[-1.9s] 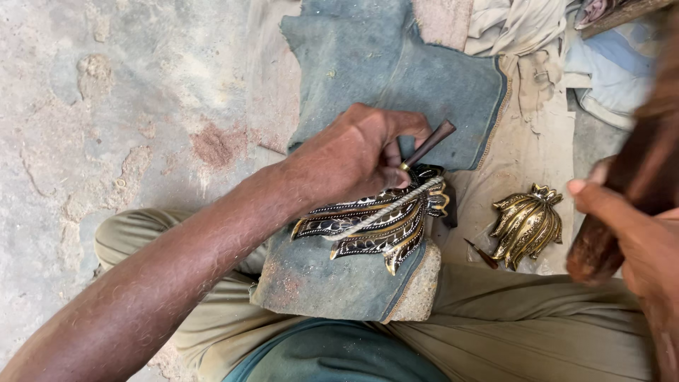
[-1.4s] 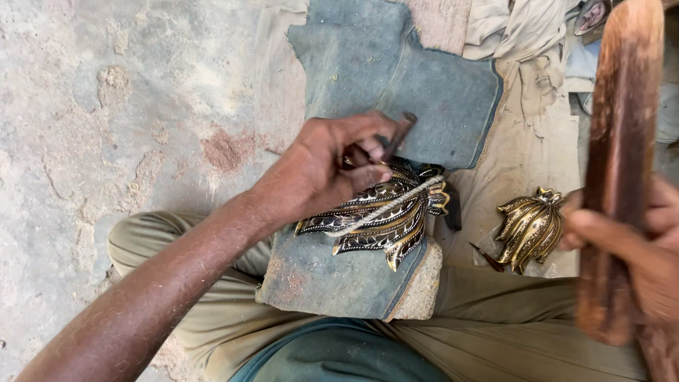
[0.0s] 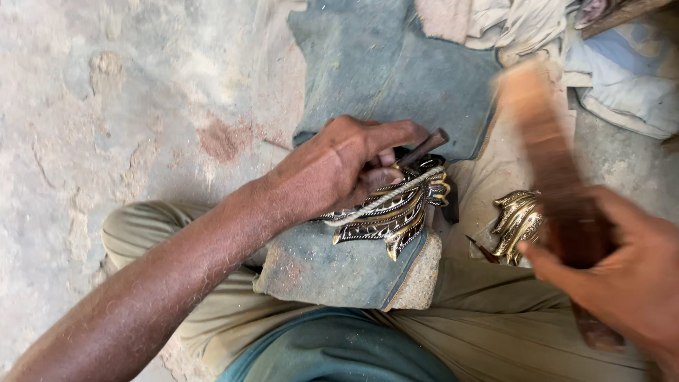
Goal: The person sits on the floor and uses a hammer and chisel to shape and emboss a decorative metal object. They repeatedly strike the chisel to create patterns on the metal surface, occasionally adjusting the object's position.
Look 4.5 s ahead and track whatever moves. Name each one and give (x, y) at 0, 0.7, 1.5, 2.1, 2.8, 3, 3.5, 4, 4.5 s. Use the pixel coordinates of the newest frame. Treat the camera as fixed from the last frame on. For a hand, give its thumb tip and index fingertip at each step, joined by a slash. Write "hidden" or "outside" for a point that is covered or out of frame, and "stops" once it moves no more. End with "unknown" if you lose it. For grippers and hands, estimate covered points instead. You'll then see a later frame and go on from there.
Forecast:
wooden mallet stick: (562, 196) (625, 171) (643, 223) (626, 159) (625, 172) (570, 185) (538, 206) (551, 201) (593, 191)
small metal chisel: (421, 150) (425, 148) (426, 134) (423, 146) (426, 148) (423, 147) (421, 150) (425, 150) (419, 144)
left hand: (398, 176)/(425, 140) (400, 179)/(425, 147) (400, 169)/(417, 136) (400, 178)/(422, 136) (396, 179)/(426, 143) (401, 176)/(432, 137) (399, 175)/(429, 140) (402, 174)/(431, 138) (402, 179)/(411, 147)
right hand: (529, 245)/(545, 215) (541, 227)/(562, 203) (565, 223)/(585, 218) (548, 224)/(568, 197) (557, 198)/(583, 174) (540, 233)/(548, 190) (528, 240)/(544, 217) (532, 244)/(543, 206) (544, 245)/(566, 208)

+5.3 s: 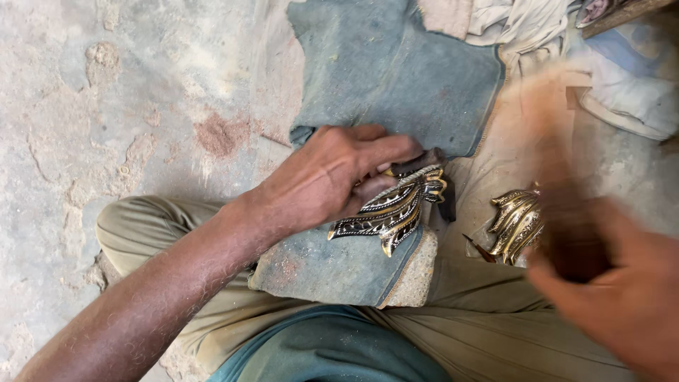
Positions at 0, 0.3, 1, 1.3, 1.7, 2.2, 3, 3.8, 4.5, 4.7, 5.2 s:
wooden mallet stick: (562, 202) (613, 209) (591, 214) (582, 213) (571, 216) (541, 234) (634, 239) (604, 213) (576, 223) (633, 272) (570, 156)
small metal chisel: (414, 163) (428, 141) (457, 143) (457, 145) (454, 146) (454, 148) (456, 150) (450, 154) (396, 103) (407, 123) (407, 130)
left hand: (395, 182)/(411, 161) (407, 157)/(423, 142) (436, 165)/(469, 122) (429, 164)/(465, 126) (425, 157)/(463, 120) (423, 154)/(464, 126) (423, 162)/(462, 129) (425, 175)/(462, 135) (396, 153)/(409, 101) (395, 165)/(400, 131) (386, 166)/(407, 126)
right hand: (523, 255)/(547, 234) (534, 248)/(554, 218) (545, 269)/(565, 237) (532, 271)/(543, 234) (526, 278)/(542, 247) (521, 296)/(526, 251) (569, 249)/(599, 217) (541, 267)/(557, 238) (532, 281)/(541, 239) (549, 280)/(567, 234) (562, 231)/(572, 181)

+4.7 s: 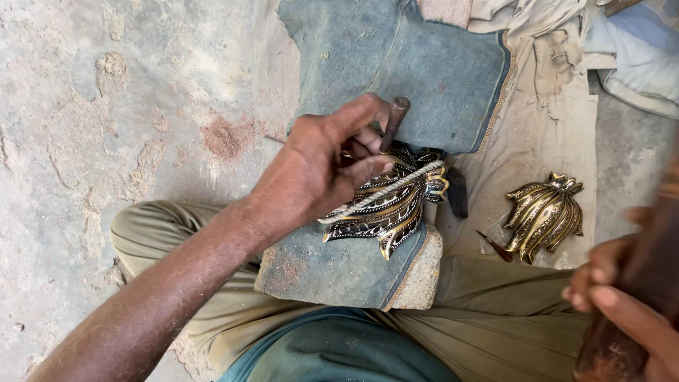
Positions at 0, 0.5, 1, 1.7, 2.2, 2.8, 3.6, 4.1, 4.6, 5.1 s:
wooden mallet stick: (649, 271) (575, 149) (544, 144) (667, 208) (518, 251) (422, 297) stops
small metal chisel: (393, 125) (394, 132) (392, 130) (392, 141) (260, 132) (309, 139) (342, 167) (344, 171) (264, 182) (260, 193)
large black and gold lotus-shaped metal ornament: (376, 197) (376, 197) (376, 197) (376, 197) (376, 197) (376, 197) (405, 193) (398, 203) (375, 188) (365, 186)
blue denim cloth: (382, 117) (382, 117) (382, 117) (382, 117) (382, 117) (382, 117) (370, 88) (366, 123) (379, 127) (379, 127)
thin beige cord: (383, 192) (383, 192) (383, 192) (383, 192) (383, 192) (383, 192) (383, 192) (383, 192) (386, 191) (369, 207)
left hand: (385, 168)/(386, 134) (377, 169)/(394, 129) (378, 171)/(385, 133) (376, 167)/(386, 142) (289, 164)/(262, 134) (323, 147)/(307, 140) (359, 160)/(322, 178) (353, 162)/(326, 160) (268, 170)/(277, 168) (281, 189)/(275, 176)
right hand: (560, 280)/(580, 231) (571, 228)/(579, 175) (570, 208)/(556, 162) (624, 167)/(623, 177) (491, 328)/(502, 297) (498, 201)/(504, 159) (429, 43)/outside (423, 86)/(406, 59) (457, 131)/(449, 94) (389, 189)/(385, 136)

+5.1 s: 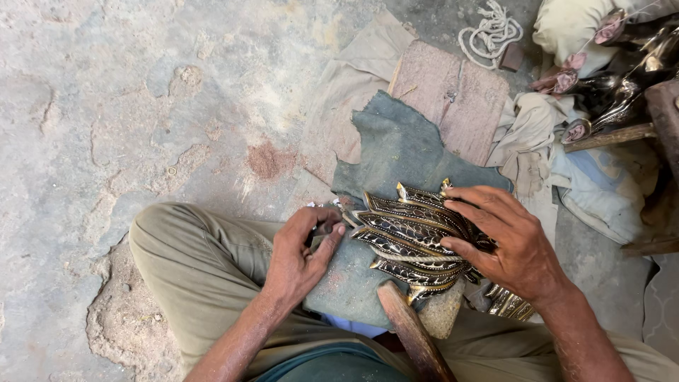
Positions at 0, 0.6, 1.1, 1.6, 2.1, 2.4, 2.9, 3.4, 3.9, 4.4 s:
wooden mallet stick: (414, 334) (414, 334) (414, 334) (414, 334) (414, 334) (414, 334) (414, 334) (417, 368) (629, 284) (584, 260)
small metal chisel: (318, 228) hidden hidden hidden hidden hidden (315, 163) (481, 236) (493, 230) (495, 235)
large black and gold lotus-shaped metal ornament: (418, 239) (424, 240) (443, 224) (445, 224) (437, 221) (440, 222) (446, 226) stops
thin beige cord: (403, 257) (389, 260) (369, 240) (373, 237) (371, 245) (371, 243) (464, 246) stops
left hand: (340, 228)/(333, 215) (337, 206)/(340, 210) (352, 192)/(358, 189) (356, 202)/(355, 190) (362, 187)/(367, 183) (343, 196)/(348, 193) (326, 184)/(324, 169) (468, 261)/(490, 228) (470, 248)/(502, 221) (464, 227)/(503, 218)
right hand: (441, 244)/(446, 204) (439, 259)/(451, 208) (435, 279)/(465, 193) (434, 277)/(466, 186) (425, 278)/(459, 187) (425, 278)/(458, 185) (424, 276)/(473, 198) outside/(440, 368) (560, 323)/(588, 289) (550, 298)/(576, 267)

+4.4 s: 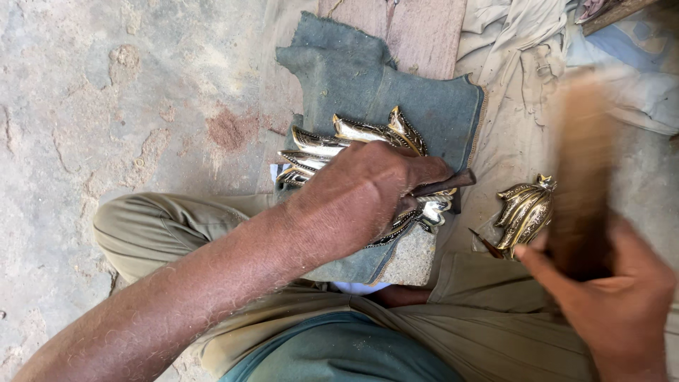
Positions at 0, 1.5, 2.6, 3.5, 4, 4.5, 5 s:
wooden mallet stick: (581, 202) (657, 136) (563, 222) (531, 239) (584, 247) (512, 243) (579, 234)
small metal chisel: (442, 185) (395, 175) (360, 135) (392, 168) stops
left hand: (405, 179)/(453, 163) (392, 205)/(393, 166) (356, 169)/(365, 134) (365, 183)/(408, 163) (365, 184)/(408, 160) (363, 186)/(404, 160) (358, 182)/(406, 156)
right hand: (531, 253)/(564, 212) (575, 219)/(589, 168) (499, 308)/(523, 244) (500, 295)/(535, 256) (507, 291)/(539, 251) (493, 286)/(523, 252) (507, 281)/(542, 258)

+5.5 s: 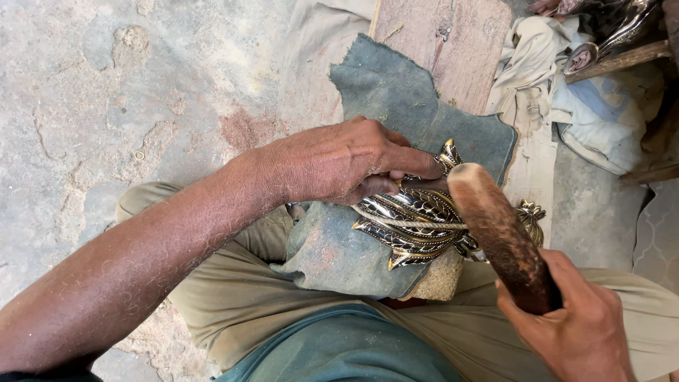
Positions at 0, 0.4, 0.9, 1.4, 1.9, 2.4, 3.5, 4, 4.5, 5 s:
wooden mallet stick: (507, 242) (532, 239) (517, 235) (563, 233) (513, 235) (586, 229) (519, 229) (586, 228) (596, 227) (516, 225)
small metal chisel: (424, 185) (429, 178) (426, 177) (422, 178) (425, 179) (421, 177) (423, 174) (429, 171) (424, 169) (421, 167)
left hand: (401, 196)/(449, 172) (395, 192)/(446, 168) (397, 190)/(448, 165) (397, 195)/(442, 167) (393, 191)/(438, 167) (395, 190)/(438, 164) (397, 185)/(441, 163) (396, 182)/(444, 161) (395, 180)/(444, 157) (389, 177)/(435, 157)
right hand: (502, 289)/(532, 262) (512, 285)/(540, 262) (530, 276)/(537, 255) (507, 283)/(534, 256) (511, 282)/(539, 256) (508, 277)/(535, 244) (497, 277)/(526, 249) (501, 268)/(533, 249) (511, 267)/(540, 245) (501, 270)/(525, 248)

